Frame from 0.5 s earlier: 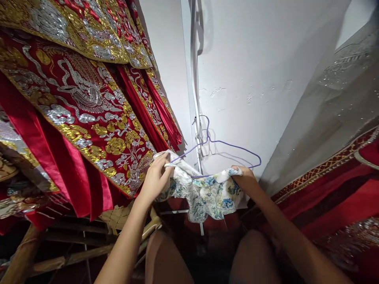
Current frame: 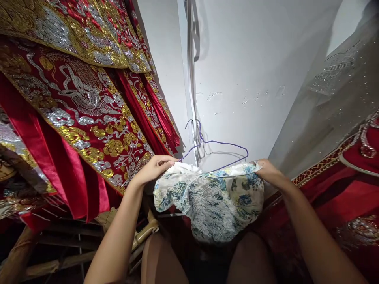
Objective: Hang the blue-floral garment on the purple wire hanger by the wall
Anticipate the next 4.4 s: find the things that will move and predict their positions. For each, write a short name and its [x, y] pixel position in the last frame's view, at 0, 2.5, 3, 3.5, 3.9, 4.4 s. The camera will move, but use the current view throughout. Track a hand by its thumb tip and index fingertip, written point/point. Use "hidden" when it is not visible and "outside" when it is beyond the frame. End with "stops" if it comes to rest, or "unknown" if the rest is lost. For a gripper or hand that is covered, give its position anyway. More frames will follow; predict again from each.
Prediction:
blue floral blouse: [208, 199] [175, 194] [190, 196] [187, 192] [196, 183] [195, 187]
purple wire hanger: [204, 155] hidden [194, 149] stops
right hand: [246, 168]/[248, 169] [220, 226]/[204, 232] [217, 210]/[208, 222] [203, 206]/[205, 219] [202, 217]/[201, 227] [198, 156]/[193, 162]

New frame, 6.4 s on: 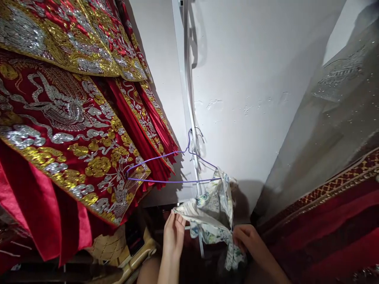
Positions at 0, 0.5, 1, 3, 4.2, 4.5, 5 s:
blue floral blouse: [213, 215] [206, 251] [198, 237] [209, 209] [208, 218] [198, 210] [198, 207]
purple wire hanger: [184, 164] [184, 164] [184, 164] [184, 164] [216, 166] [189, 172] [194, 176]
left hand: [176, 209]/[175, 210] [195, 217]/[194, 211] [173, 253]/[173, 248] [168, 174]/[166, 171] [166, 207]/[187, 199] [192, 237]/[186, 218] [202, 239]/[198, 222]
right hand: [229, 227]/[236, 245] [203, 233]/[196, 232] [203, 185]/[204, 188] [239, 178]/[238, 177] [266, 185]/[256, 188] [245, 176]/[236, 181] [243, 222]/[242, 227]

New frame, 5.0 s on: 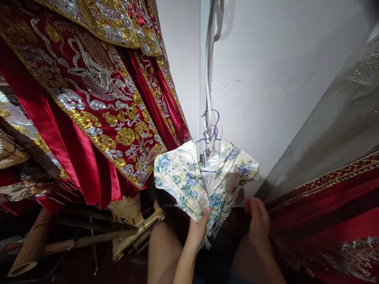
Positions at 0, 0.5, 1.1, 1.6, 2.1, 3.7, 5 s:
blue floral blouse: [206, 183] [203, 182] [199, 183] [218, 173] [218, 178] [221, 190] [212, 191]
left hand: [209, 207]/[204, 195] [216, 217]/[212, 204] [192, 209]/[181, 203] [213, 204]/[215, 207] [213, 201]/[213, 206] [178, 168]/[179, 175] [170, 165]/[172, 171]
right hand: [247, 198]/[245, 201] [217, 202]/[224, 213] [217, 205]/[219, 215] [212, 203]/[211, 211] [217, 150]/[214, 158] [237, 190]/[237, 203] [239, 173]/[246, 178]

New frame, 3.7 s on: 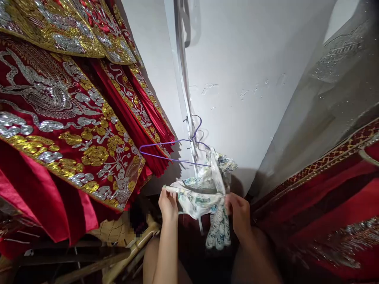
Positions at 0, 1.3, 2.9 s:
blue floral blouse: [210, 197] [201, 201] [207, 197]
left hand: [165, 180]/[167, 187] [153, 180]/[157, 185] [157, 165]/[159, 164]
right hand: [226, 196]/[227, 209] [226, 177]/[233, 182] unknown

